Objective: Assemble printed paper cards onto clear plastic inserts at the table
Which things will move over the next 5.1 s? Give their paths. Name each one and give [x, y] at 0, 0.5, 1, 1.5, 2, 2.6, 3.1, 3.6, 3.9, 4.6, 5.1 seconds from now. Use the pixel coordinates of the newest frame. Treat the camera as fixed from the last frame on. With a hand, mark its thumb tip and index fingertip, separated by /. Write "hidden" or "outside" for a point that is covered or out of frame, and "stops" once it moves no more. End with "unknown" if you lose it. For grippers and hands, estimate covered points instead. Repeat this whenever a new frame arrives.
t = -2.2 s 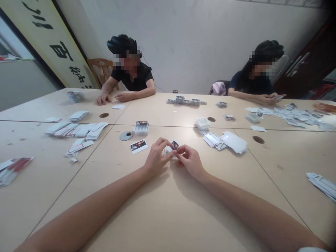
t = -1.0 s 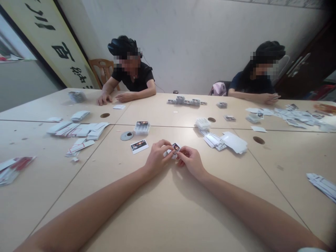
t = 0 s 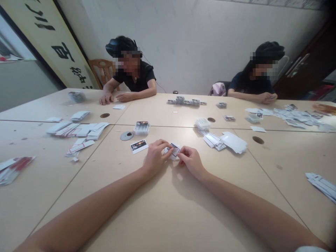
black printed sticker label: [174, 148] [171, 147] [173, 148] [173, 148] [170, 144] [168, 143] hidden hidden hidden hidden hidden
left hand: [173, 149]/[173, 150] [170, 147]/[172, 145] [173, 148]/[173, 152] [172, 148]/[173, 152] [170, 145]/[172, 145] [168, 145]/[171, 145] [167, 145]/[170, 142] [165, 146]/[170, 147] [165, 146]/[172, 147] [170, 145]/[172, 148] [171, 147]/[172, 145]
right hand: [178, 154]/[181, 157] [178, 148]/[181, 153] [179, 147]/[181, 154] [179, 152]/[181, 155] stops

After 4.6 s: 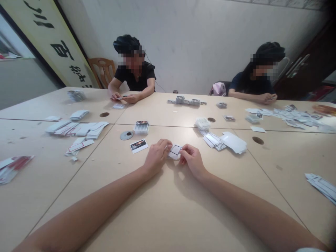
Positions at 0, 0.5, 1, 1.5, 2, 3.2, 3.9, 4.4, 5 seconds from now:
left hand: [170, 145]/[172, 147] [171, 147]/[172, 145] [171, 150]/[174, 144] [172, 152]/[175, 139] [171, 152]/[173, 137] [171, 152]/[172, 136] [171, 152]/[170, 135] [171, 151]/[169, 134] [171, 151]/[167, 133]

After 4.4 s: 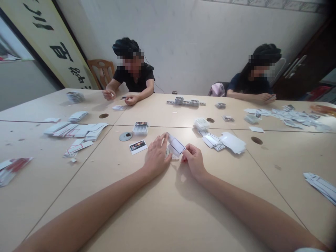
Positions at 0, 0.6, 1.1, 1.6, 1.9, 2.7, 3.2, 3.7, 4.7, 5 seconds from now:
black printed sticker label: [166, 135] [166, 135] [164, 133] [169, 132] [168, 132] [183, 138] [184, 143] [185, 144] [197, 130] [182, 132]
white sticker backing paper: [177, 146] [177, 146] [192, 134] [209, 138] [210, 139] [210, 139] [210, 139] [210, 139] hidden hidden
left hand: [170, 152]/[169, 135] [170, 152]/[166, 134] [169, 151]/[165, 133] [172, 150]/[169, 133] [171, 151]/[169, 133] [171, 157]/[182, 147] [173, 158]/[184, 151] [173, 158]/[185, 153] [179, 162]/[173, 148] [181, 162]/[174, 143]
right hand: [184, 153]/[187, 155] [184, 152]/[187, 155] [195, 142]/[198, 145] [216, 136]/[220, 136] [220, 136]/[225, 137] [186, 142]/[182, 145] [188, 142]/[187, 145] [186, 144]/[188, 147] [184, 146]/[199, 132] [183, 144]/[184, 133]

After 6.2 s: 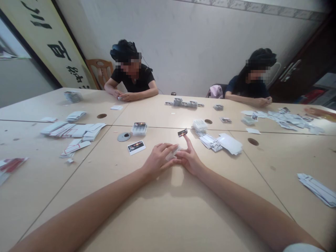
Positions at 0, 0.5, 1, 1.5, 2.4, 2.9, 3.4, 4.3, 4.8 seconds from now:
left hand: [176, 159]/[178, 146] [171, 156]/[179, 149] [169, 157]/[178, 149] [169, 157]/[178, 149] [171, 155]/[176, 150] [173, 154]/[177, 149] [171, 150]/[174, 147] [163, 144]/[168, 149] [163, 143]/[169, 152]
right hand: [178, 152]/[185, 134] [176, 152]/[186, 134] [175, 153]/[186, 134] [175, 153]/[185, 135] [176, 151]/[186, 135] [179, 148]/[186, 134] [180, 146]/[185, 135] [187, 141]/[185, 135] [187, 140]/[183, 135]

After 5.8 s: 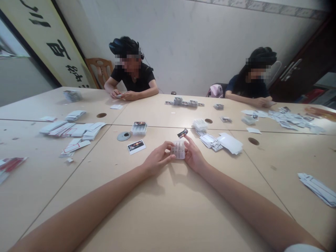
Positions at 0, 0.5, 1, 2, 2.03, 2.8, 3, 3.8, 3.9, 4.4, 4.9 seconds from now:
black printed sticker label: [182, 133] [180, 132] [179, 132] [180, 133] [180, 133] [181, 132] [182, 132] [187, 143] [186, 144] [184, 148] [183, 148]
clear plastic case with small parts: [179, 150] [176, 151] [174, 154] [173, 155] [173, 155] [173, 157] [173, 157] [171, 150] [171, 150] [174, 152] [173, 153]
left hand: [175, 155]/[175, 148] [177, 159]/[174, 149] [177, 162]/[171, 154] [178, 161]/[169, 154] [178, 161]/[169, 153] [173, 152]/[167, 152] [171, 151]/[168, 151] [169, 148]/[168, 139] [170, 150]/[167, 138] [172, 151]/[170, 143] [171, 149]/[172, 143]
right hand: [184, 141]/[183, 133] [180, 149]/[182, 133] [176, 156]/[182, 132] [176, 154]/[183, 134] [176, 153]/[183, 134] [175, 154]/[184, 134] [175, 154]/[185, 134] [185, 144]/[190, 148] [183, 145]/[188, 148] [177, 150]/[182, 148] [178, 149]/[182, 148]

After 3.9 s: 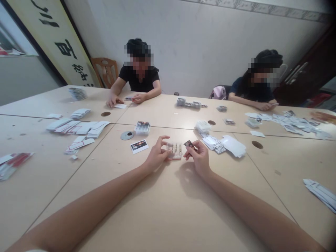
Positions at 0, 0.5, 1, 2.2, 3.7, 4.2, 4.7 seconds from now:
black printed sticker label: [189, 145] [187, 149] [186, 149] [183, 153] stops
clear plastic case with small parts: [174, 150] [176, 153] [176, 153] [178, 156] stops
left hand: [173, 150]/[170, 138] [175, 152]/[173, 143] [175, 150]/[175, 144] [179, 155]/[178, 147] [180, 154]/[180, 148] [183, 160]/[179, 149] [178, 151]/[179, 149]
right hand: [186, 146]/[191, 149] [180, 150]/[185, 149] [181, 150]/[185, 149] [181, 151]/[183, 153] stops

